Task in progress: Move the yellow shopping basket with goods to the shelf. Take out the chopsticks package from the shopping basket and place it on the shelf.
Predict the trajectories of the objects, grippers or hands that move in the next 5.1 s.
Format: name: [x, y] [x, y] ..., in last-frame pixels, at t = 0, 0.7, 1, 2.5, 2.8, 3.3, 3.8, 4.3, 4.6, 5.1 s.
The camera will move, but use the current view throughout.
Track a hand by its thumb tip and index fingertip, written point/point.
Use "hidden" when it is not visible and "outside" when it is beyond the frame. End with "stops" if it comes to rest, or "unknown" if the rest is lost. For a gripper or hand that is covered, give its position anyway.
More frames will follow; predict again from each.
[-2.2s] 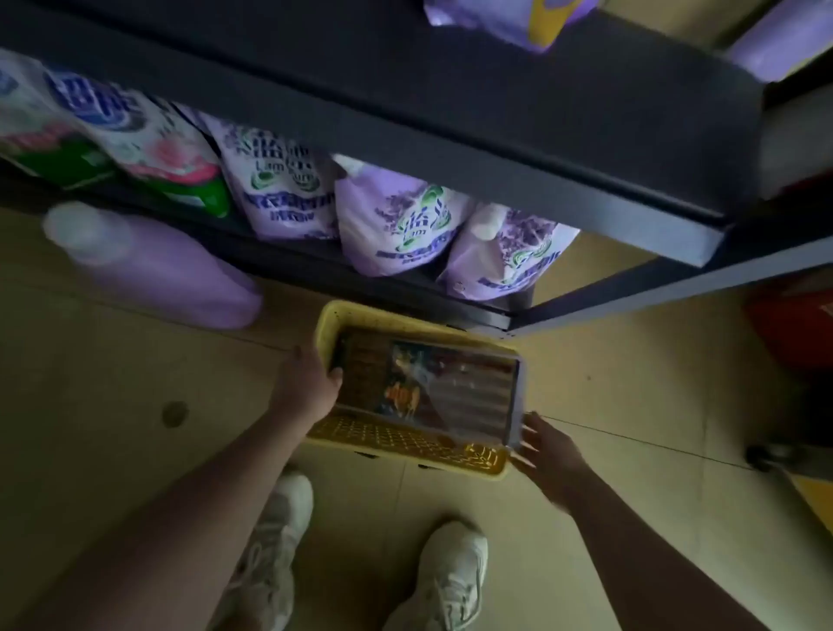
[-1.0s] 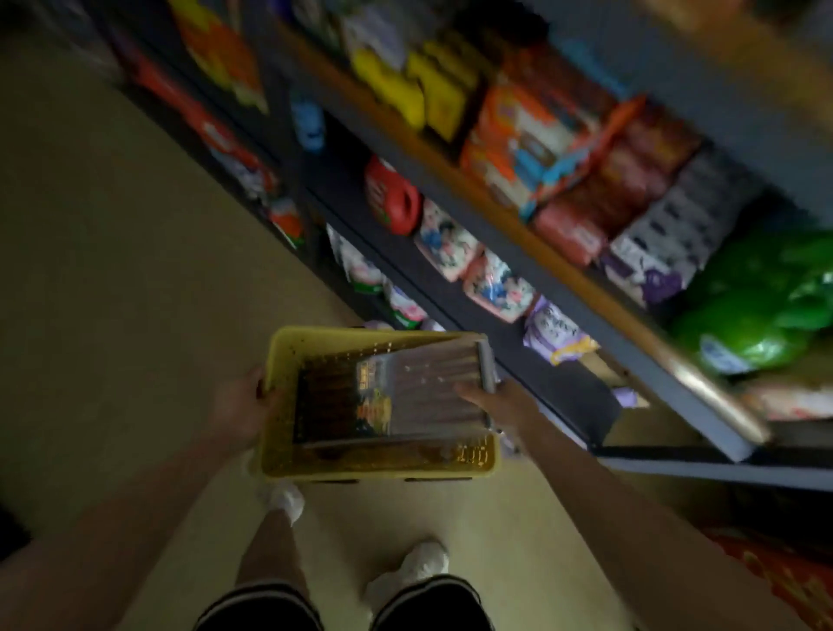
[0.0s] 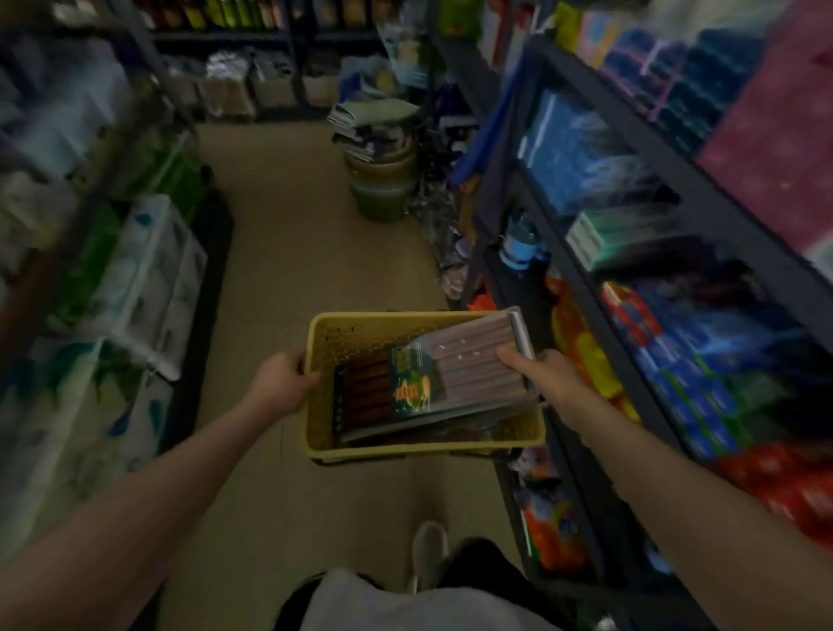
yellow shopping basket: [423, 384] [348, 182] [349, 138] [387, 100] [393, 109] [399, 111] [402, 117] [399, 90] stops
pack of brown chopsticks: [433, 380] [355, 175] [353, 133] [389, 82] [393, 86] [398, 87] [400, 91] [406, 60] [406, 61] [385, 60]
pack of brown chopsticks: hidden hidden hidden hidden hidden hidden hidden [390, 40] [390, 40] [404, 85]
left hand: [325, 371]/[326, 368] [281, 139]/[282, 134] [291, 96]/[291, 98] [368, 45]/[366, 43] [380, 56]/[378, 57] [388, 60]/[384, 57] [390, 61]/[394, 64] [396, 41]/[391, 42] [406, 34]/[407, 46] [394, 28]/[397, 25]
right hand: [495, 345]/[510, 376] [381, 124]/[392, 145] [376, 79]/[389, 103] [403, 60]/[398, 76] [404, 64]/[406, 81] [400, 72]/[419, 77] [389, 77]/[418, 74] [391, 31]/[419, 47] [390, 25]/[414, 49] [394, 87]/[415, 86]

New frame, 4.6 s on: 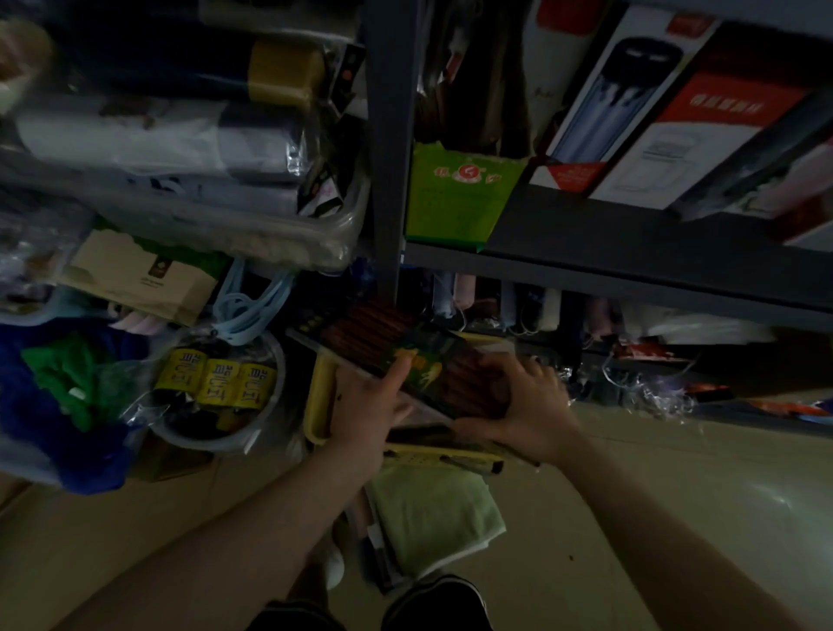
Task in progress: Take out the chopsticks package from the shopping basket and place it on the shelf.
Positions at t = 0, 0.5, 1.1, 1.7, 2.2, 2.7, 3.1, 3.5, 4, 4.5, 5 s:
pack of brown chopsticks: [414, 368] [347, 422] [312, 512] outside hidden hidden hidden outside outside outside hidden
pack of brown chopsticks: [414, 416] [434, 388] [451, 391] [560, 457] hidden outside outside outside outside hidden hidden
left hand: [402, 354]/[362, 346] [332, 379]/[302, 357] [326, 455]/[293, 411] [387, 541]/[346, 500] unknown
right hand: [455, 424]/[477, 355] [460, 426]/[452, 365] [475, 410]/[454, 386] [615, 536]/[663, 536] outside outside outside outside outside outside [793, 386]/[757, 374]

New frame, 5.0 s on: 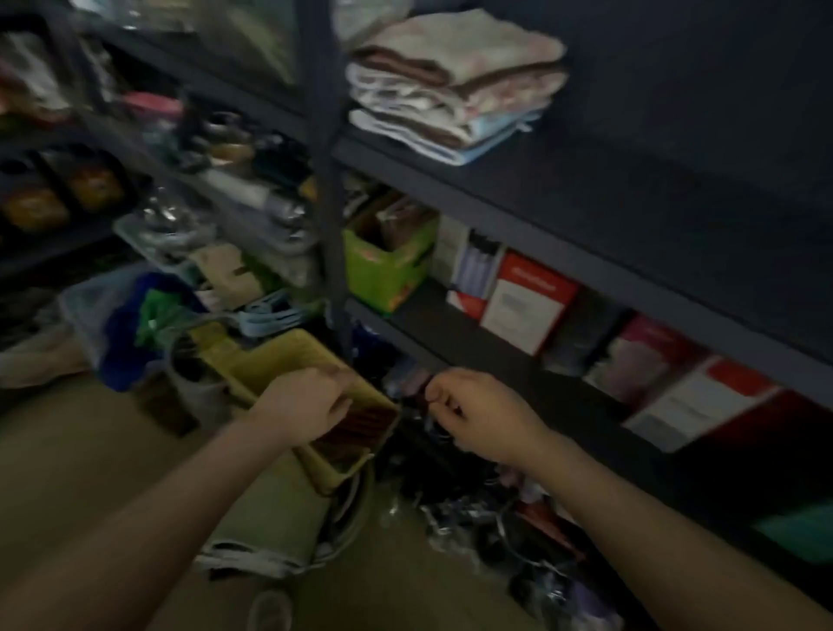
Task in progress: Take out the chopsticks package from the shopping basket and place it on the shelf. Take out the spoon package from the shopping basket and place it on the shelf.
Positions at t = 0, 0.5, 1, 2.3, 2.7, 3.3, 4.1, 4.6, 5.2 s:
pack of brown chopsticks: [358, 427] [330, 417] [309, 395] [205, 381] [195, 385] [185, 319] [443, 175] [650, 182] outside
bunch of packaged spoons: hidden hidden [294, 412] [318, 446] [308, 445] [342, 350] [698, 216] [737, 220] [737, 220]
left hand: [354, 392]/[360, 371] [241, 405]/[265, 374] [250, 414]/[254, 416] [197, 373]/[203, 355] [199, 372]/[197, 352] [178, 317]/[178, 282] [418, 141]/[421, 83] [621, 130]/[628, 87] outside
right hand: [429, 398]/[428, 396] [326, 440]/[341, 416] [348, 405]/[345, 386] [296, 442]/[327, 426] [295, 429]/[308, 411] [341, 351]/[344, 334] [680, 202]/[695, 202] [804, 161]/[824, 165] outside

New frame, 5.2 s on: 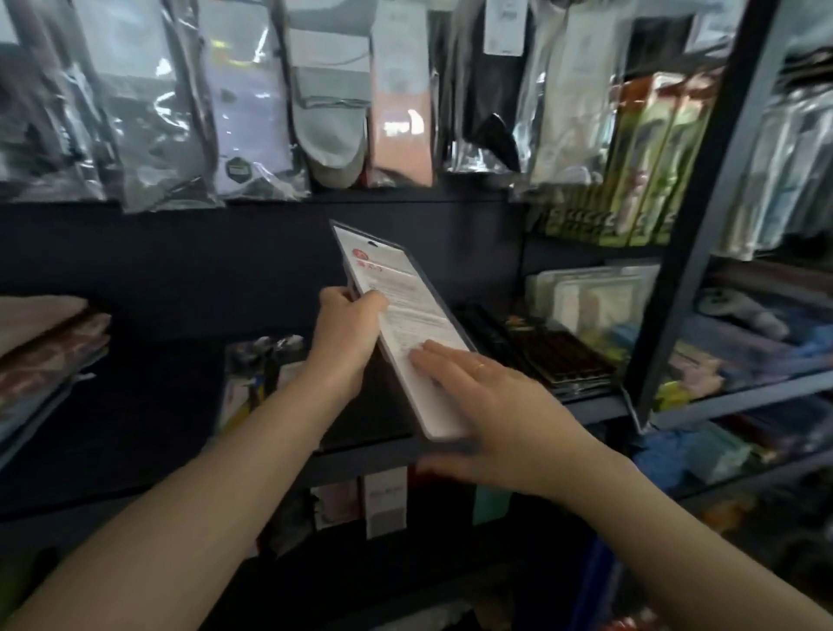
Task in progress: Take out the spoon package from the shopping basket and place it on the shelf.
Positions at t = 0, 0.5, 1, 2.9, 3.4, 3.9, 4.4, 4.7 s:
pack of brown chopsticks: [406, 328] [537, 337] [527, 332] stops
left hand: [380, 293]/[368, 291] [513, 350]/[521, 350] [469, 419]/[480, 405] outside unknown
right hand: [416, 451]/[404, 343] [608, 331]/[590, 340] [538, 393]/[550, 428] outside outside outside outside outside

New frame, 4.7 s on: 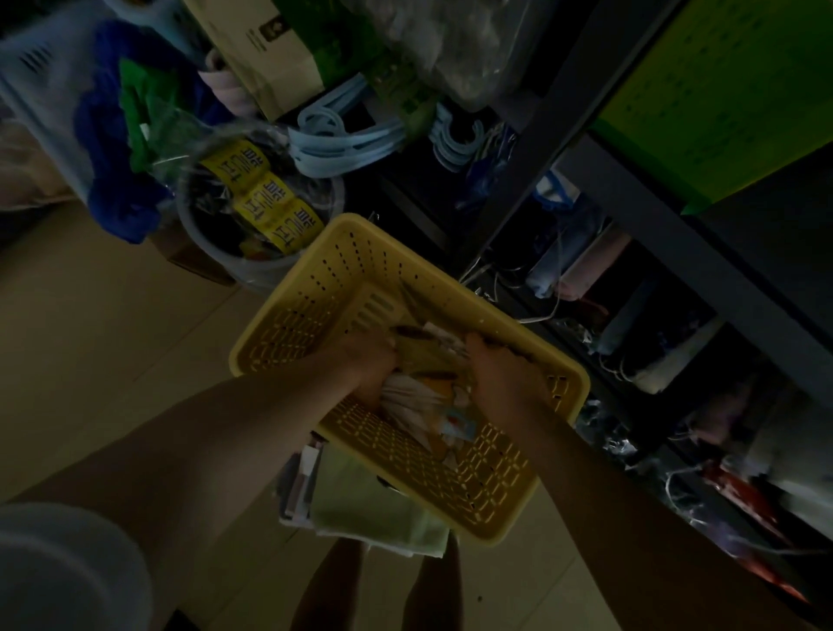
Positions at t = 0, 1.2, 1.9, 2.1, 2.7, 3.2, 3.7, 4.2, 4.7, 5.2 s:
spoon in yellow packaging: hidden hidden hidden hidden [407, 381] [407, 381] [406, 401] [404, 410] [518, 354] [482, 375]

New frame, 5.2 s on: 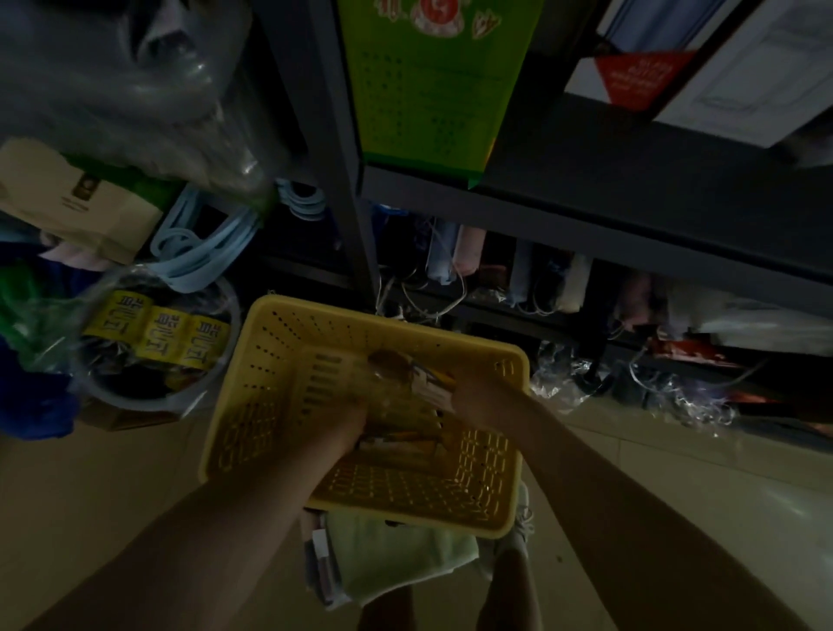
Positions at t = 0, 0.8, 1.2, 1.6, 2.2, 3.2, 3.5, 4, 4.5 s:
spoon in yellow packaging: [423, 381] hidden hidden hidden hidden hidden hidden hidden outside

